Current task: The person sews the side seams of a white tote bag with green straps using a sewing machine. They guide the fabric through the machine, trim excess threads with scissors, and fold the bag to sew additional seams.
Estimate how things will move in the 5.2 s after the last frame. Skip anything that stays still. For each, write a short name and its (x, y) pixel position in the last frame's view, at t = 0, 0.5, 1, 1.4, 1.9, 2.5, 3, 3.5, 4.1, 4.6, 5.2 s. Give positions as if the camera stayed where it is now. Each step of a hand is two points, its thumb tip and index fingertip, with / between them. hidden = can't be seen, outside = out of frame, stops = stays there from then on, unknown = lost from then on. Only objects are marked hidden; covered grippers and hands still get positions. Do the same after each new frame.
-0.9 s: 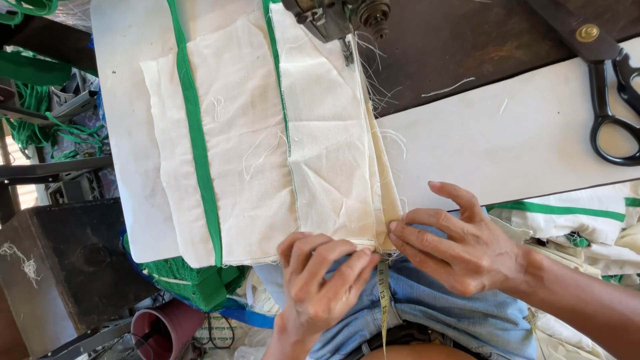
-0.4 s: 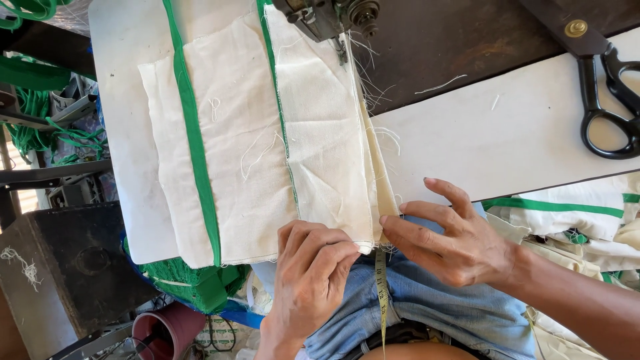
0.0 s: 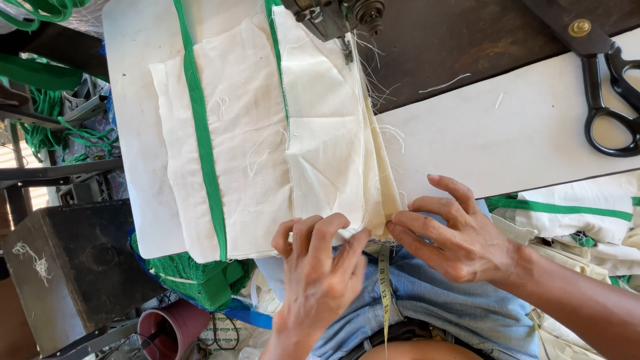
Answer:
white tote bag with green straps: (275, 143) (277, 144) (278, 147) (279, 147) (281, 150) (266, 142) (261, 130) (255, 131) (249, 106) (242, 82) (244, 75)
left hand: (350, 240)/(364, 234) (378, 233)/(380, 249) (398, 235)/(395, 237) (376, 237)/(377, 238) (399, 237)/(396, 232) (360, 152)/(359, 123) (357, 153)/(354, 117) (352, 145)/(348, 114) (347, 116)/(342, 82) (340, 101)/(336, 65) (341, 102)/(336, 59)
right hand: (400, 231)/(393, 227) (401, 232)/(401, 231) (401, 244)/(398, 236) (398, 243)/(395, 234) (401, 245)/(394, 235) (379, 245)/(389, 241) (370, 252)/(373, 242) (381, 247)/(388, 236) (360, 204)/(373, 201) (354, 166)/(374, 177) (358, 148)/(373, 156)

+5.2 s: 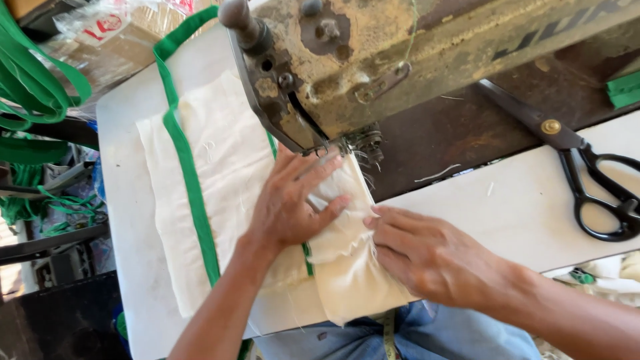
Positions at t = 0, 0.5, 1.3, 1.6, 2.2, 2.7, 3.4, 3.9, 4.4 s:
white tote bag with green straps: (252, 185) (254, 194) (267, 189) (270, 188) (268, 188) (267, 187) (263, 191) (258, 191) (253, 188)
left hand: (347, 196)/(338, 157) (361, 233)/(353, 215) (351, 247)/(362, 246) (348, 247)/(359, 244) (370, 246)/(371, 246) (345, 249)/(353, 247) (356, 248)/(361, 247) (359, 250)/(362, 248) (365, 247)/(363, 245)
right hand: (373, 254)/(386, 256) (395, 260)/(392, 265) (404, 303)/(393, 254) (404, 313)/(392, 249) (404, 311)/(391, 247) (400, 317)/(387, 244) (404, 308)/(412, 260) (403, 315)/(392, 255) (404, 320)/(381, 248)

